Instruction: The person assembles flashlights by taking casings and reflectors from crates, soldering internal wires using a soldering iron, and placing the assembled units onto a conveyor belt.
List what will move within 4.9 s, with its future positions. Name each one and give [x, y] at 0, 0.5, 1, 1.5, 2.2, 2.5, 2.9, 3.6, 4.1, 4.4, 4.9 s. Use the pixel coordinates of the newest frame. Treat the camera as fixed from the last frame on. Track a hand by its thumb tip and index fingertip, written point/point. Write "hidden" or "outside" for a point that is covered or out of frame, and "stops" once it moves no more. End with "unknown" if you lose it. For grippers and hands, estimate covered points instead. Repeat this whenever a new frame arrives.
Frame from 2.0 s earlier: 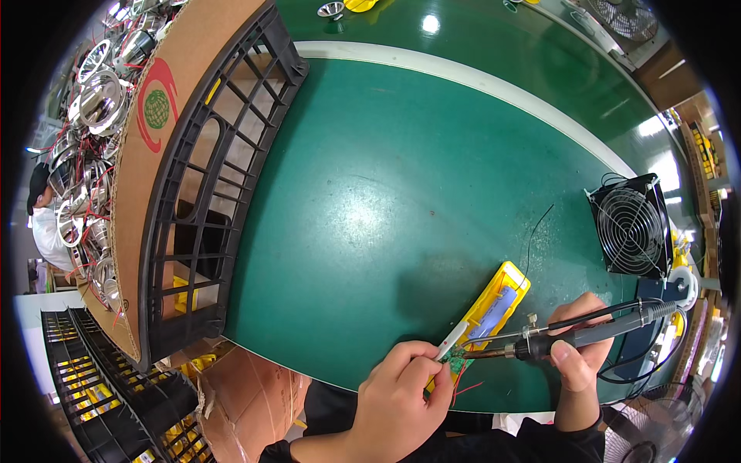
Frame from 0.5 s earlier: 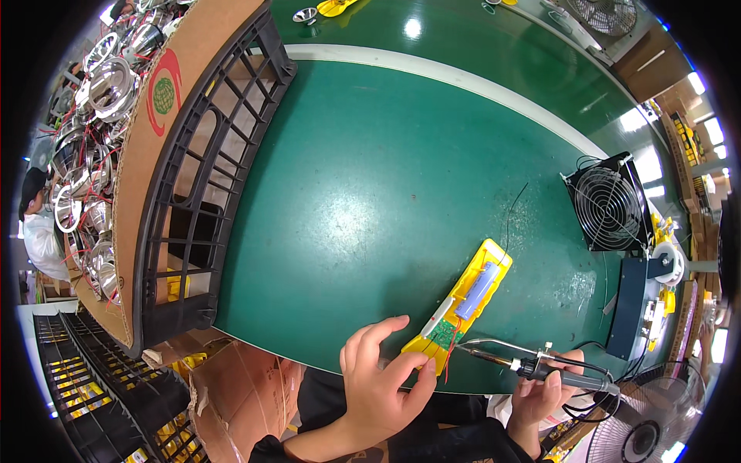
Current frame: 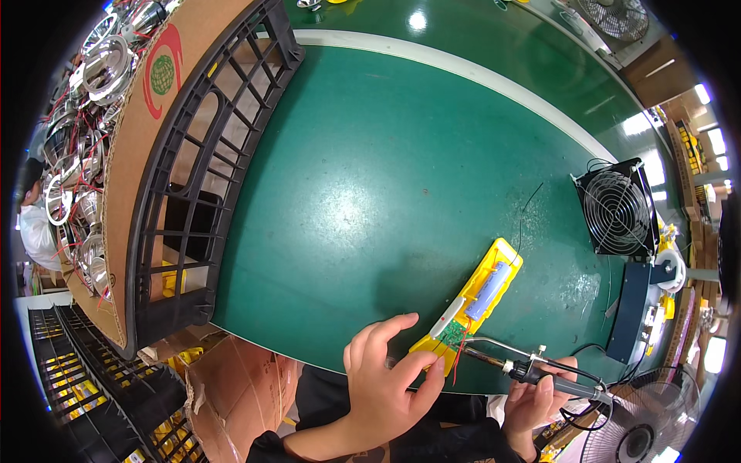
soldering iron: [546, 380] [545, 381] [547, 383] [577, 386] hidden hidden hidden hidden hidden hidden hidden
yellow flashlight casing: [472, 303] [472, 304] [471, 303] [495, 307] outside outside stops
silver reflector: hidden hidden hidden hidden [407, 21] [410, 6] outside stops
yellow flashlight casing: hidden hidden hidden hidden hidden hidden hidden hidden hidden [64, 401] [50, 368]
left hand: [432, 363]/[430, 363] [432, 362]/[429, 361] [431, 363]/[428, 362] [453, 353]/[439, 320] [453, 21]/[436, 8] [447, 38]/outside outside/[355, 462] [71, 363]/[77, 379] [67, 360]/[70, 373] unknown
right hand: [554, 375]/[552, 365] [546, 381]/[549, 366] [551, 381]/[554, 369] [579, 385]/[577, 371] [599, 335]/[590, 332] [592, 333]/[585, 326] [586, 301]/[582, 302] [574, 300]/[566, 303] [567, 295]/[562, 299] [570, 295]/[565, 293] [582, 296]/[577, 287]

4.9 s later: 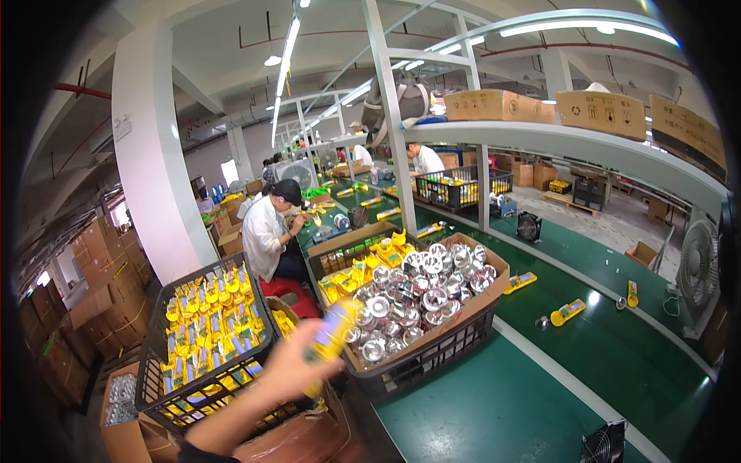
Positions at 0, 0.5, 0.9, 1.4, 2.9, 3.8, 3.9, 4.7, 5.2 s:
yellow flashlight casing: [331, 332] [491, 442] stops
bunch of wired silver reflectors: hidden hidden [410, 279] [422, 325] [460, 400] [443, 392] stops
left hand: [339, 368]/[323, 331] [488, 445]/[496, 416] [424, 296]/[415, 277] [432, 327]/[428, 313] [472, 391]/[472, 389] [459, 454]/[457, 450] [459, 454]/[457, 450] [469, 444]/[472, 429] [468, 453]/[474, 435]

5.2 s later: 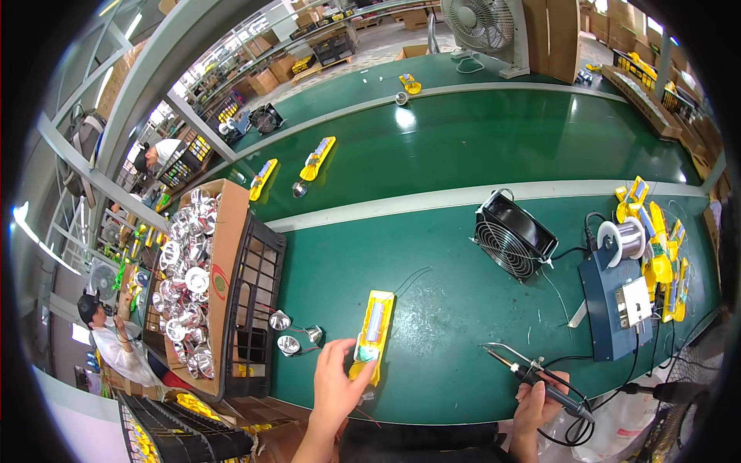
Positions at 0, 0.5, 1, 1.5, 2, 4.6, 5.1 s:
soldering iron: [546, 388] [541, 381] [530, 380] [522, 375] [505, 358] hidden hidden
yellow flashlight casing: [372, 336] [372, 336] [378, 306] [692, 219] [679, 244] hidden hidden
left hand: [370, 364]/[353, 346] [366, 392]/[355, 377] [381, 345]/[365, 327] [692, 256]/[675, 227] [686, 264]/[676, 250] [159, 453]/outside [176, 447]/[179, 460]
right hand: [540, 381]/[544, 374] [540, 376]/[544, 369] [521, 376]/[529, 370] [503, 369]/[506, 361] [514, 366]/[519, 358] unknown

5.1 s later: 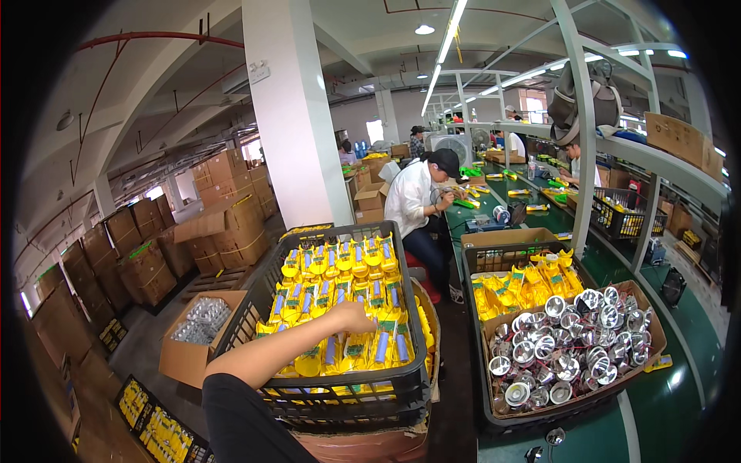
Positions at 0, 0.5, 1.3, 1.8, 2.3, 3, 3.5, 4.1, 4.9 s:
yellow flashlight casing: hidden [352, 323] outside outside outside outside outside outside outside
left hand: [377, 326]/[355, 321] [371, 293]/[349, 290] outside outside outside outside outside outside outside

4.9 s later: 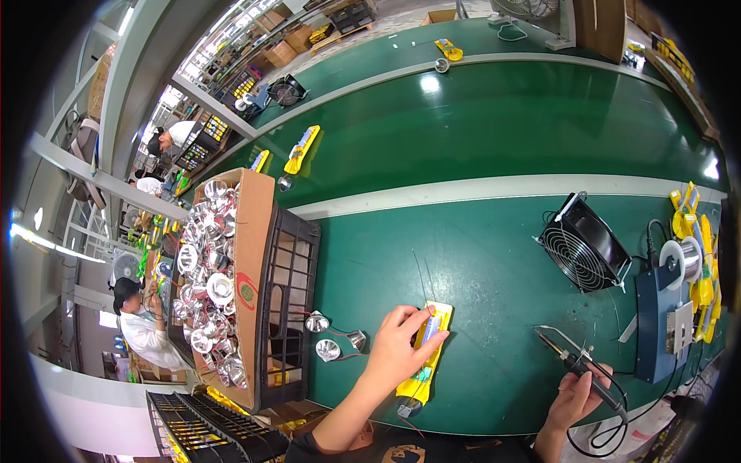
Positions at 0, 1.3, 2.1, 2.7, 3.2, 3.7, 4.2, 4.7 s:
soldering iron: [588, 376] [585, 379] [499, 402] stops
silver reflector: [408, 409] [415, 415] [397, 400] [402, 395] stops
left hand: [441, 336]/[432, 310] [408, 432]/[399, 425] [410, 389]/[403, 389] [416, 385]/[408, 387] stops
right hand: [589, 373]/[588, 365] [588, 377]/[589, 363] [487, 405]/[509, 387] [480, 402]/[500, 392] [479, 402]/[499, 389] [483, 403]/[501, 389] [474, 403]/[488, 394] [480, 404]/[498, 388]

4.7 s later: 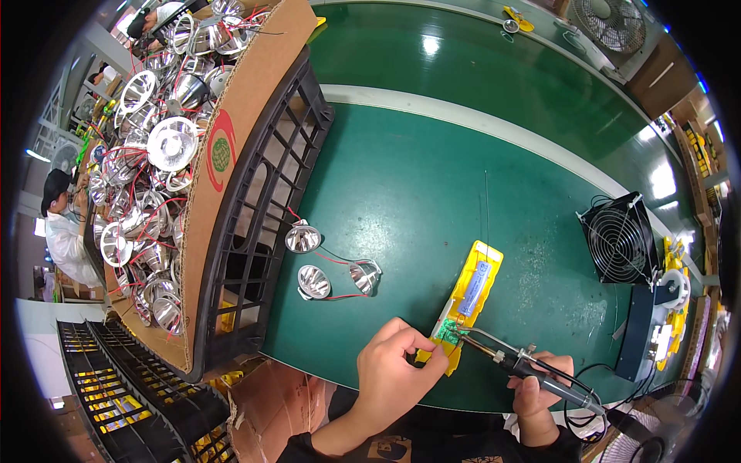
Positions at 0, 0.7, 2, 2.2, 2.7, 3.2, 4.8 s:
soldering iron: [540, 376] [550, 396] [560, 397] [560, 393] [560, 374] [548, 373] [571, 376]
silver reflector: [412, 359] hidden hidden hidden [415, 377] [426, 373] [421, 378]
left hand: [437, 347]/[427, 349] [430, 349]/[428, 347] [403, 345]/[397, 347] [405, 344]/[398, 346] [431, 359]/[426, 358] [442, 356]/[438, 354] [437, 360]/[434, 359]
right hand: [524, 378]/[535, 360] [539, 396]/[546, 377] [554, 402]/[563, 378] [556, 395]/[562, 373] [544, 373]/[558, 358] [535, 374]/[547, 355] [564, 377]/[571, 363]

